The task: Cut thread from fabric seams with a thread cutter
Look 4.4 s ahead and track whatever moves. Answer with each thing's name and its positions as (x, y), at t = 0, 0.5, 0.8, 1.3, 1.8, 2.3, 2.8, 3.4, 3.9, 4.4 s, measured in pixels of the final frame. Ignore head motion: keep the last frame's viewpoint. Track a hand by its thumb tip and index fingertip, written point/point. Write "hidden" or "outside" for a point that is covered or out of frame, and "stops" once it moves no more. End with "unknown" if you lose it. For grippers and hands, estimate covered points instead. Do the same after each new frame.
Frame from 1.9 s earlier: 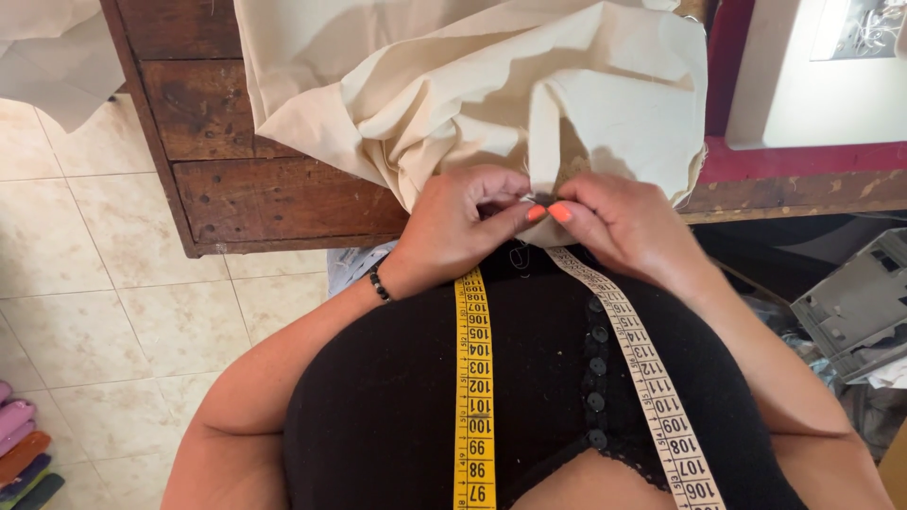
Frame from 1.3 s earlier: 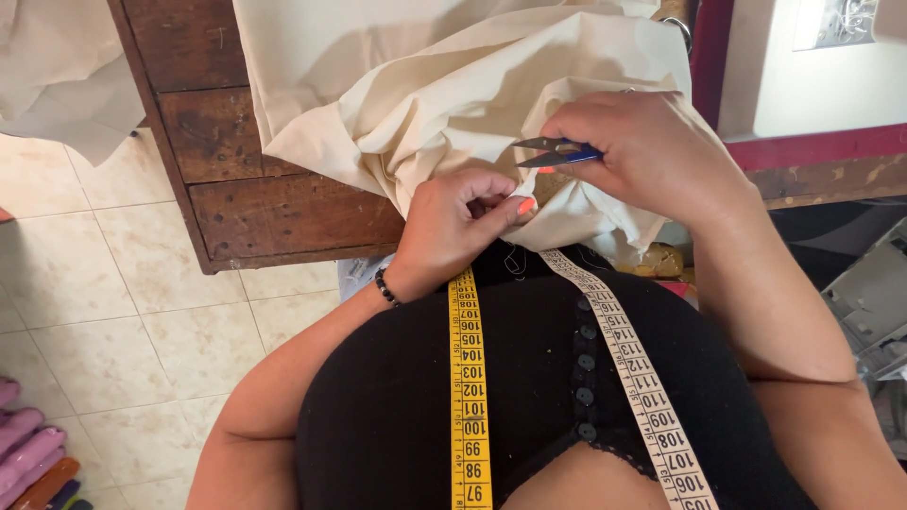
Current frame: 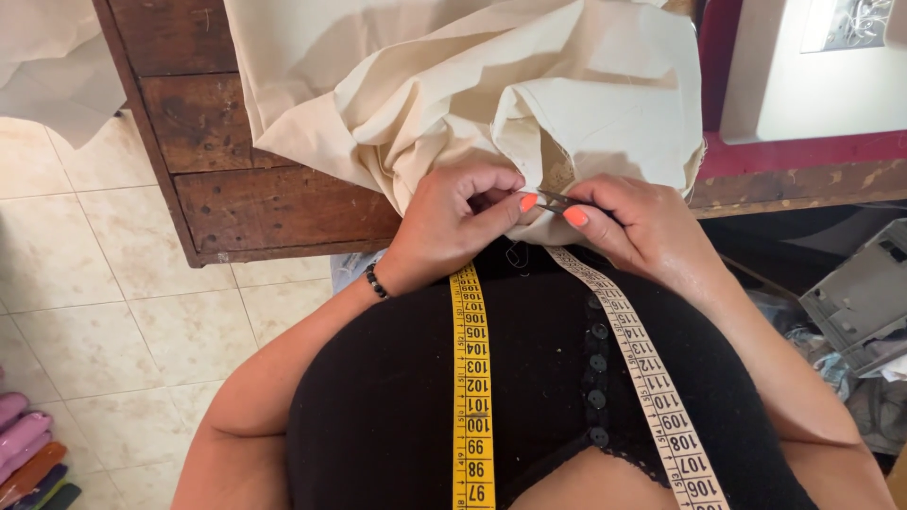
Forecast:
blue-handled thread snips: (564, 204) (557, 200) (549, 199) (543, 200) (537, 200) (575, 156) (561, 128) (539, 127) (557, 201) (550, 197)
left hand: (527, 198)/(527, 187) (528, 198)/(531, 190) (526, 198)/(528, 199) (530, 205)/(521, 208) (530, 209)/(513, 213) (526, 195)/(519, 190) (518, 196)/(508, 206) (520, 188)/(520, 183) (517, 188)/(520, 185) (511, 190)/(517, 192)
right hand: (570, 209)/(564, 206) (562, 205)/(559, 204) (560, 203)/(558, 206) (548, 210)/(554, 205) (540, 207)/(551, 202) (535, 186)/(545, 162) (532, 124)/(547, 139) (520, 133)/(532, 123) (570, 199)/(554, 199) (561, 196)/(553, 197)

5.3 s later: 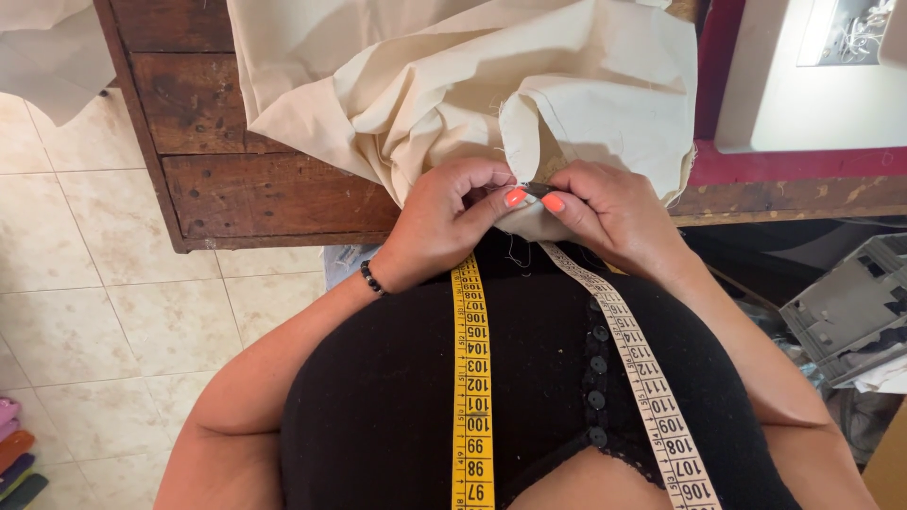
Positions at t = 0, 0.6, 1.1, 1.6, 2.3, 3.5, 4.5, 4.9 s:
cream fabric garment: (473, 106) (473, 105) (475, 106) (475, 107) (475, 108) (489, 89) (529, 10) (523, 19)
blue-handled thread snips: (543, 191) (548, 193) (546, 189) (545, 194) (541, 197) (639, 50) (702, 109) (615, 167)
left hand: (516, 188)/(522, 188) (520, 192)/(524, 195) (521, 192)/(521, 200) (519, 193)/(522, 197) (520, 197)/(511, 208) (509, 183)/(498, 199) (517, 145)/(527, 126) (517, 174)/(524, 163)
right hand: (548, 192)/(548, 196) (557, 194)/(554, 198) (556, 188)/(550, 194) (555, 197)/(553, 195) (549, 202)/(550, 198) (610, 46)/(625, 53) (658, 116)/(703, 90) (573, 148)/(597, 96)

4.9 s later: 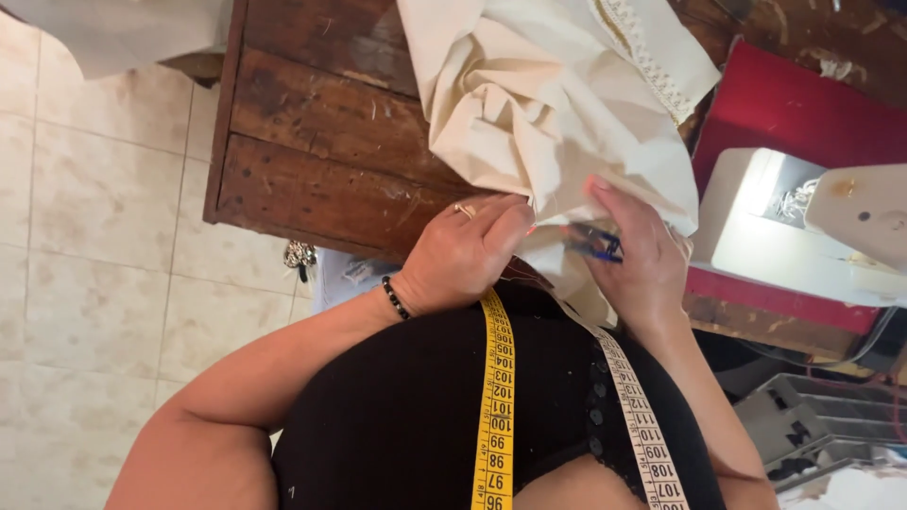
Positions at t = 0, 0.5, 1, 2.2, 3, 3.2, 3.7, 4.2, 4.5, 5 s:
cream fabric garment: (550, 120) (536, 127) (527, 160) (536, 169) (536, 173) (533, 172) (538, 175) (544, 176) stops
blue-handled thread snips: (592, 242) (578, 226) (619, 177) (562, 267) (552, 263) (546, 262) (593, 250) (617, 229) (644, 249) (570, 273)
left hand: (520, 226)/(526, 221) (510, 213)/(520, 211) (530, 266)/(535, 245) (540, 256)/(534, 258) (540, 259)/(540, 258) (535, 259)/(536, 256) (544, 262)/(536, 261) (549, 260)/(543, 256) (543, 258)/(540, 257) (549, 262)/(553, 254)
right hand: (563, 221)/(589, 187) (575, 216)/(562, 194) (599, 231)/(574, 184) (575, 278)/(569, 276) (562, 266)/(557, 272) (555, 267)/(553, 271) (545, 248)/(569, 247) (578, 220)/(593, 242) (668, 273)/(611, 248) (585, 276)/(574, 286)

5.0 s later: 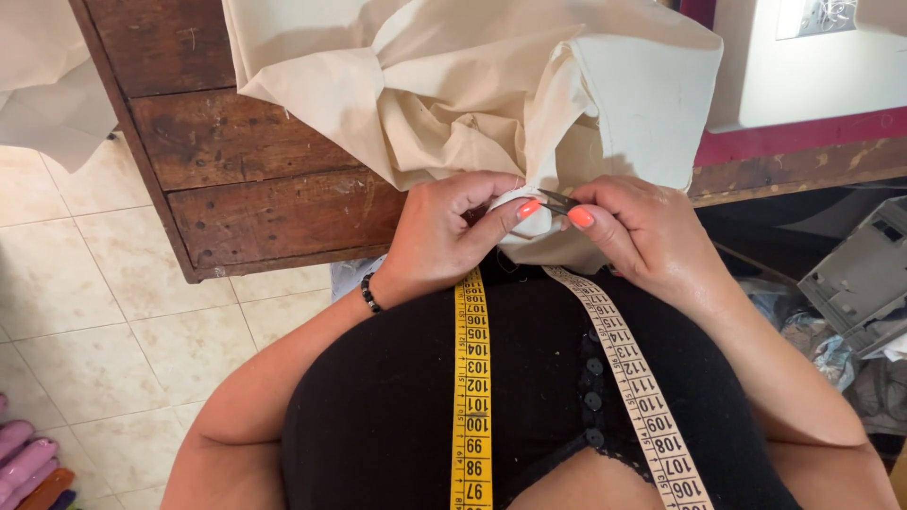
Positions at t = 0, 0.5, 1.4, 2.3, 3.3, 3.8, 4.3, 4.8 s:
blue-handled thread snips: (561, 203) (559, 204) (553, 208) (560, 154) (548, 216) (536, 215) (568, 208) (606, 147)
left hand: (527, 203)/(532, 191) (528, 202)/(533, 188) (524, 209)/(525, 201) (526, 204)/(527, 204) (525, 214)/(524, 221) (520, 219)/(518, 211) stops
right hand: (576, 203)/(574, 212) (574, 205)/(568, 212) (567, 214)/(555, 223) (537, 160)/(552, 157) (565, 227)/(563, 226) (546, 216)/(547, 228) (571, 227)/(556, 215) (557, 142)/(569, 149)

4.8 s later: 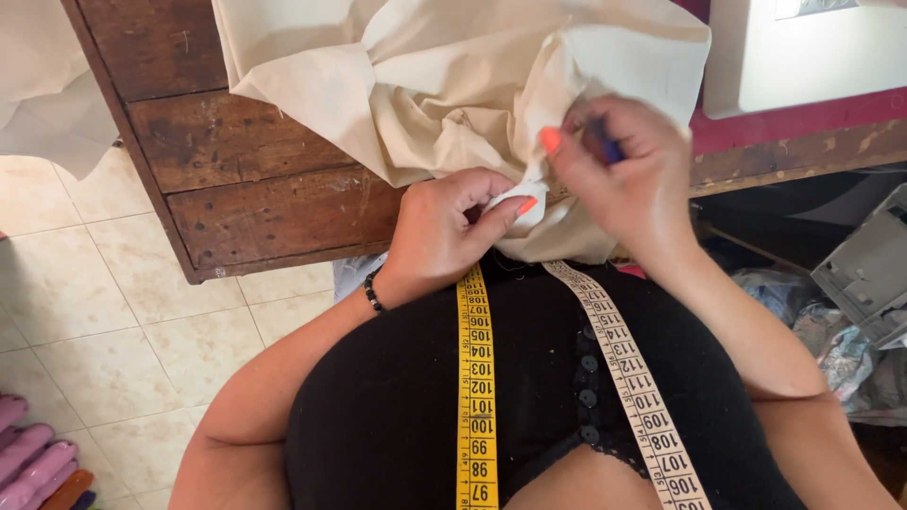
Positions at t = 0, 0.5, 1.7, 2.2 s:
blue-handled thread snips: (602, 139) (570, 128) (539, 194) (530, 194)
right hand: (553, 136)/(566, 142) (534, 137)/(551, 125) (552, 195)/(551, 214) (541, 195)/(549, 210)

